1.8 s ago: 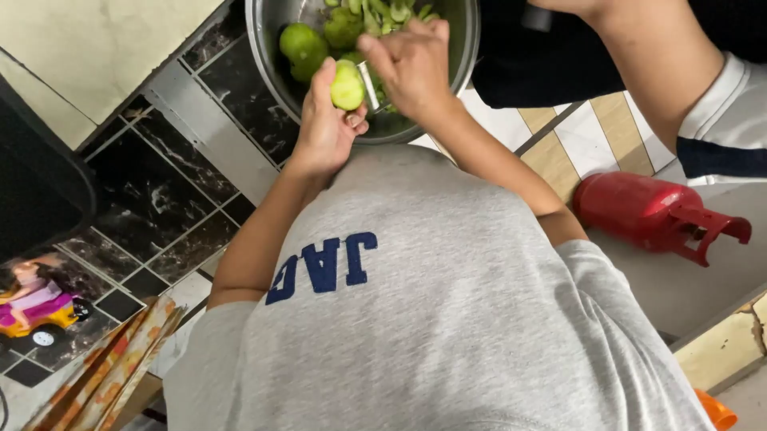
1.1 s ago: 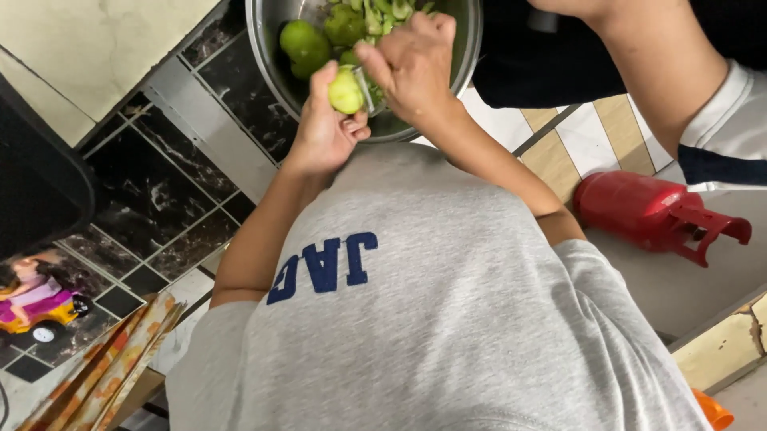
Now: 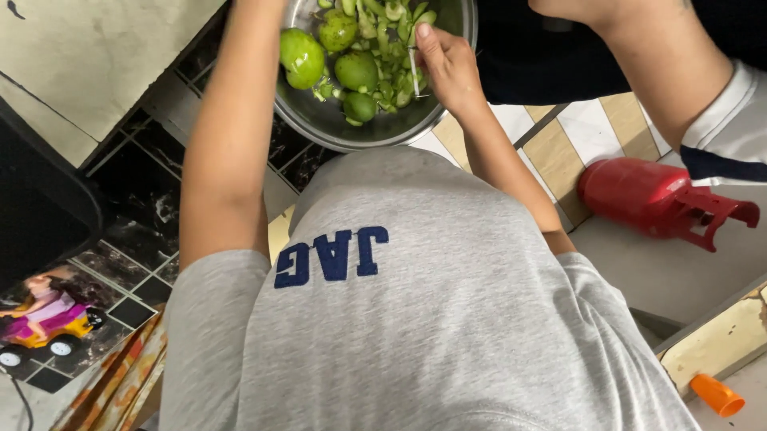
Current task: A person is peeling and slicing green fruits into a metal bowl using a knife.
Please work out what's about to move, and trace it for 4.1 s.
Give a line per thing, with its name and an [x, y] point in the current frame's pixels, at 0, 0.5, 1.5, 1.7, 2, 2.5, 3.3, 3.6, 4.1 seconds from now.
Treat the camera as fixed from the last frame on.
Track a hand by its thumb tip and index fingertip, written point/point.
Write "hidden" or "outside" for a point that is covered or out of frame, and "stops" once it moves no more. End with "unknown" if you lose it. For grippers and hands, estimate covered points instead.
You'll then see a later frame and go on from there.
speckled green mango: [337, 31] [339, 33] [345, 38] [352, 38] [345, 51] [353, 62] [348, 73] [342, 84] [329, 86]
metal vegetable peeler: [417, 73] [423, 64] [383, 112] [373, 121] [370, 114] [382, 111] [368, 80] [364, 85] [371, 70]
right hand: [421, 26]/[423, 71] [425, 14]/[423, 63] [366, 70]/[376, 84] [361, 77]/[372, 82] [355, 84]/[380, 85] [366, 86]/[378, 34] [368, 33]/[391, 72] [367, 33]/[387, 73] [370, 18]/[390, 62]

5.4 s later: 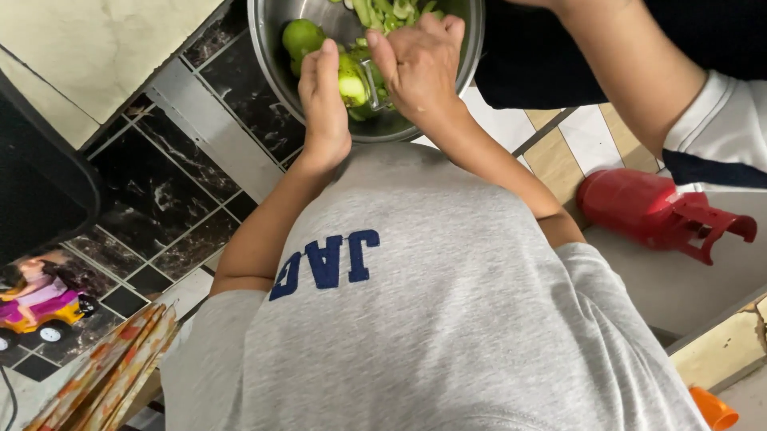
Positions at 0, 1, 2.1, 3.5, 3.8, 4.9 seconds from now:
speckled green mango: [349, 81] [356, 71] [348, 105] [356, 100] [354, 108] [323, 86]
metal vegetable peeler: [373, 85] [376, 82] [390, 69] [370, 96] [380, 85] [369, 68]
left hand: [327, 48]/[340, 57] [337, 53]/[355, 51] [339, 73]/[344, 84] [373, 108]/[363, 87] [364, 119]/[359, 95] [309, 74]/[326, 67]
right hand: [373, 36]/[398, 73] [373, 33]/[402, 77] [387, 23]/[402, 47] [359, 39]/[390, 75] [369, 33]/[388, 61] [368, 31]/[388, 52]

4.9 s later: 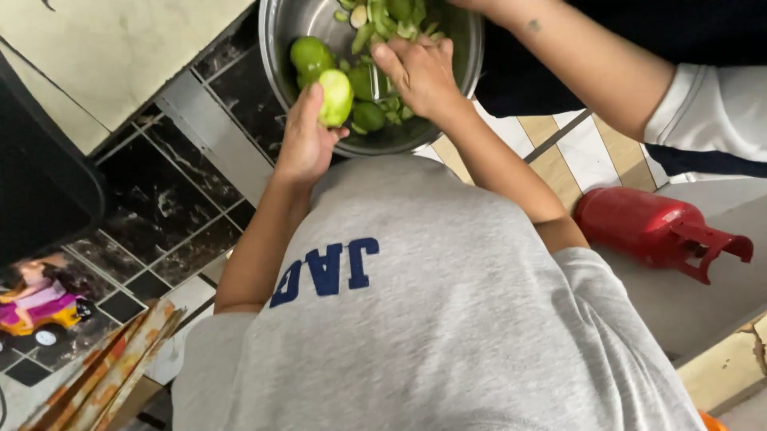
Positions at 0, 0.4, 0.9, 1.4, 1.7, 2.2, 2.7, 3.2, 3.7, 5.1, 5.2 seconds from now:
speckled green mango: [332, 97] [351, 97] [342, 100] [347, 99] [352, 104] [355, 108] [359, 101] [346, 132] [362, 92] [358, 119] [348, 122]
metal vegetable peeler: [378, 81] [366, 97] [408, 75] [369, 104] [381, 95] [367, 107] [382, 89] [406, 88] [380, 83] [389, 93] [414, 77]
left hand: [320, 85]/[336, 79] [340, 69]/[350, 75] [328, 83]/[335, 86] [337, 80]/[336, 82] [335, 83]/[348, 84] [346, 83]/[347, 87] [360, 86]/[364, 87] [348, 125]/[350, 107] [354, 72]/[367, 85] [355, 106]/[361, 107] [346, 104]/[356, 102]
right hand: [378, 46]/[395, 67] [359, 57]/[389, 80] [396, 32]/[407, 45] [365, 52]/[392, 79] [375, 50]/[397, 78] [363, 65]/[390, 92] [369, 46]/[401, 82] [384, 51]/[400, 74] [375, 40]/[399, 79] [380, 50]/[398, 65] [399, 36]/[419, 61]

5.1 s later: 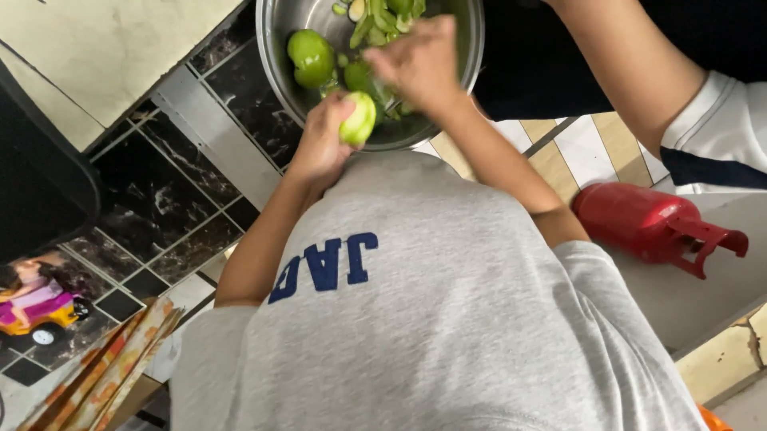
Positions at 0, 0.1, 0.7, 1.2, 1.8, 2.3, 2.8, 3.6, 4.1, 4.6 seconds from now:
speckled green mango: [355, 119] [345, 122] [346, 116] [356, 106] [360, 131] [357, 84] [347, 90] [333, 78] [365, 114] [363, 100]
metal vegetable peeler: [386, 92] [411, 76] [405, 75] [380, 95] [404, 86] [381, 88] [377, 90] [372, 104] [388, 125] [381, 115]
left hand: [352, 105]/[358, 107] [342, 104]/[352, 102] [341, 100]/[352, 94] [360, 96]/[361, 94] [355, 116]/[359, 101] [348, 68]/[363, 76] [344, 78]/[343, 77] [327, 59]/[340, 75] [361, 90]/[371, 91] [356, 76]/[368, 84]
right hand: [376, 49]/[395, 63] [395, 34]/[415, 59] [389, 38]/[409, 65] [371, 52]/[398, 88] [389, 48]/[408, 67] [371, 54]/[404, 78] [371, 40]/[404, 63] [373, 57]/[376, 93] outside [431, 26]/outside

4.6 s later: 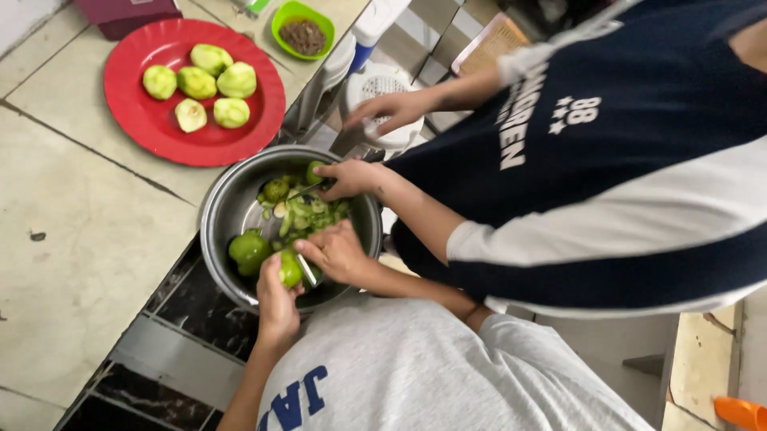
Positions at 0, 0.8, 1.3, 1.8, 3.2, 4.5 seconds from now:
speckled green mango: [286, 268] [293, 250] [278, 258] [297, 250] [278, 267] [289, 262]
metal vegetable peeler: [308, 271] [308, 249] [324, 219] [312, 245] [322, 223] [308, 253]
left hand: [274, 254]/[287, 255] [285, 240]/[288, 232] [266, 252]/[273, 242] [301, 251]/[293, 236] [270, 268]/[276, 256] [275, 256]/[290, 249]
right hand: [319, 198]/[315, 171] [293, 223]/[321, 238] [314, 194]/[338, 216] [297, 218]/[328, 236] [303, 204]/[334, 216] [291, 224]/[324, 243]

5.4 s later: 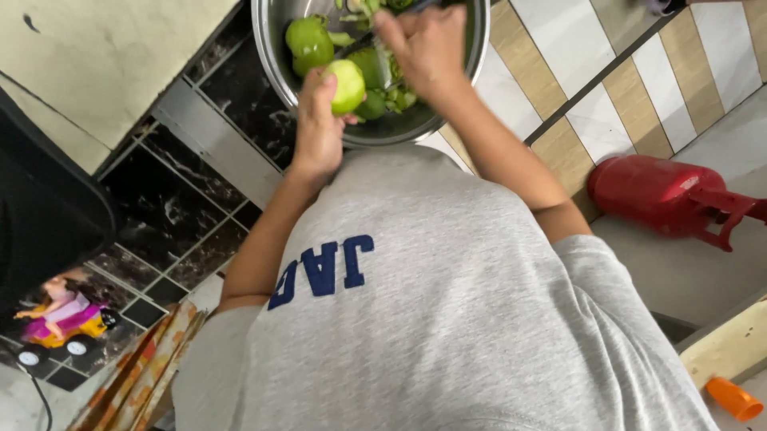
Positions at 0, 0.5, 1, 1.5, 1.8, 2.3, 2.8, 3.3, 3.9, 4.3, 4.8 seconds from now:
speckled green mango: [343, 86] [353, 86] [350, 109] [355, 113] [324, 124] [355, 108] [350, 83] [353, 101] [346, 88] [351, 73] [352, 80]
metal vegetable peeler: [386, 66] [377, 69] [373, 94] [376, 95] [407, 76] [384, 95] [380, 78] [377, 92] [378, 56] [383, 74] [375, 79]
left hand: [328, 76]/[344, 69] [352, 79]/[354, 68] [348, 99]/[352, 92] [350, 105]/[351, 95] [317, 120]/[329, 97] [375, 122]/[359, 83] [334, 75]/[353, 68] [346, 93]/[356, 97] [325, 62]/[358, 83] [338, 66]/[358, 59] [336, 68]/[351, 60]
right hand: [376, 14]/[401, 54] [365, 26]/[398, 64] [357, 49]/[391, 77] [359, 39]/[398, 77] [388, 30]/[426, 59] [366, 47]/[406, 79] [372, 27]/[408, 66] [366, 42]/[400, 70] [378, 19]/[400, 51] [378, 36]/[403, 61] [366, 31]/[385, 57]

